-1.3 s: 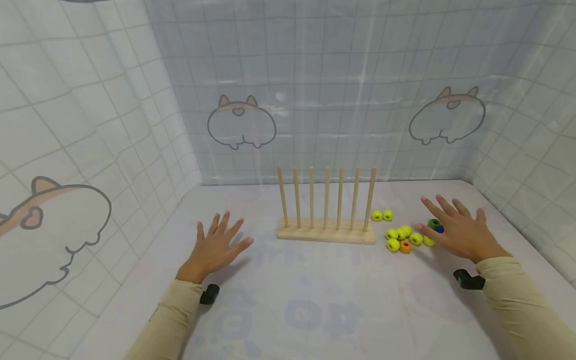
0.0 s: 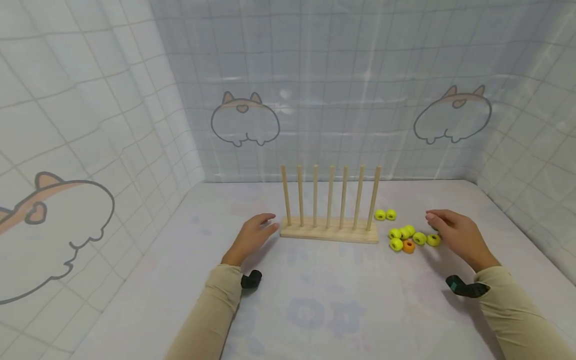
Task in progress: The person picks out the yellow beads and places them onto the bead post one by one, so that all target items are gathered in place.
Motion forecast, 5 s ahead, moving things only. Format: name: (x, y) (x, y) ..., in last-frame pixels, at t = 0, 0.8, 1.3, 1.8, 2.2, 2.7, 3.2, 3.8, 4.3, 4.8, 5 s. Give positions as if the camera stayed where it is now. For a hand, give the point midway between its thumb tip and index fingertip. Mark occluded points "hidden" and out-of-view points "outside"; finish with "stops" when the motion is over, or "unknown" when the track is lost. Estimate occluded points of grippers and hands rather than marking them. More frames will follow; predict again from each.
left hand: (268, 221) (274, 223) (279, 223) stops
right hand: (423, 215) (433, 228) (430, 233) (429, 236) (428, 236) (424, 242) (425, 243) (426, 238) (427, 234) (426, 230) (426, 229)

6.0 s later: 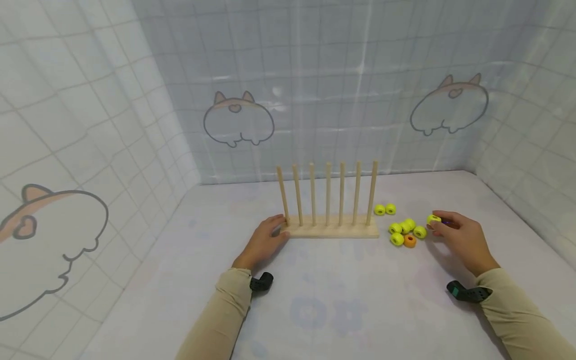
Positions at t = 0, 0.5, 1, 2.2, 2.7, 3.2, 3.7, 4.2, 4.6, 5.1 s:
yellow bead: (434, 220) (431, 214) (427, 210) (418, 202) (414, 198) (407, 192) (400, 186) (395, 180) (392, 175) (390, 169)
right hand: (427, 219) (426, 212) (423, 206) (410, 199) (406, 194) (399, 190) (393, 184) (389, 176) (386, 171) (384, 166)

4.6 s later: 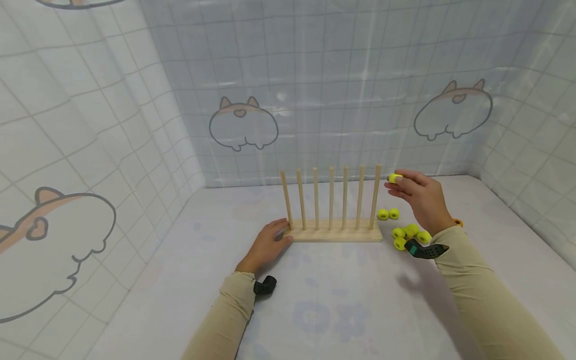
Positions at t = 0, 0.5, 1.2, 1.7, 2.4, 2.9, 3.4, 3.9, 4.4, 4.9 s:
yellow bead: (395, 179) (393, 173) (390, 165) (386, 161) (384, 158) (382, 157) stops
right hand: (389, 175) (388, 170) (383, 162) (379, 158) (377, 155) (373, 154) stops

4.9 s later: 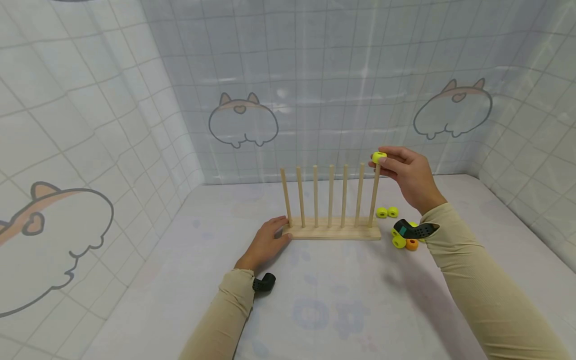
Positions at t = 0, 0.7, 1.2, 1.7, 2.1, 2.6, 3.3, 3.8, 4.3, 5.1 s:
yellow bead: (379, 158) (378, 165) (370, 223) stops
right hand: (371, 155) (371, 158) (375, 159) (389, 177) (396, 190) (408, 203) (426, 213) (431, 216) (432, 220) (429, 225)

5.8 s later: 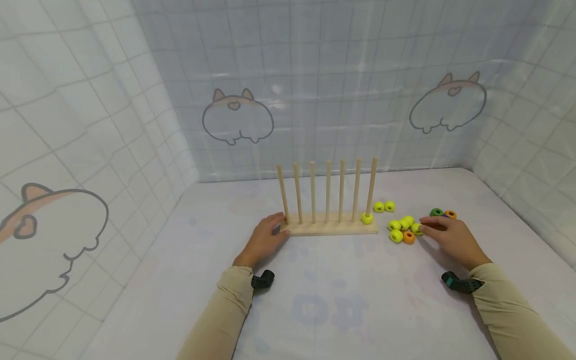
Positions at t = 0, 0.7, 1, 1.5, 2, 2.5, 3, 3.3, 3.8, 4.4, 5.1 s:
yellow bead: (418, 229) (417, 229) (417, 228) (419, 226) (420, 222) (420, 222) (424, 220) (425, 219) (425, 216) (424, 211) (414, 207)
right hand: (414, 225) (412, 227) (413, 228) (416, 225) (416, 221) (415, 220) (418, 218) (419, 217) (419, 215) (417, 209) (409, 203)

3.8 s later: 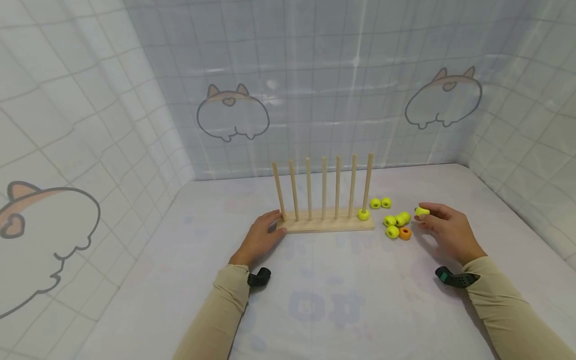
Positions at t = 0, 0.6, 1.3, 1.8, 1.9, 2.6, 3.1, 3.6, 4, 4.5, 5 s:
yellow bead: (421, 212) (420, 207) (410, 203) (405, 199) (405, 197) (401, 191) (400, 185) (399, 180) (395, 176) (394, 173) (394, 167)
right hand: (416, 211) (413, 205) (405, 199) (399, 195) (398, 194) (392, 187) (393, 182) (392, 176) (388, 173) (387, 170) (386, 165)

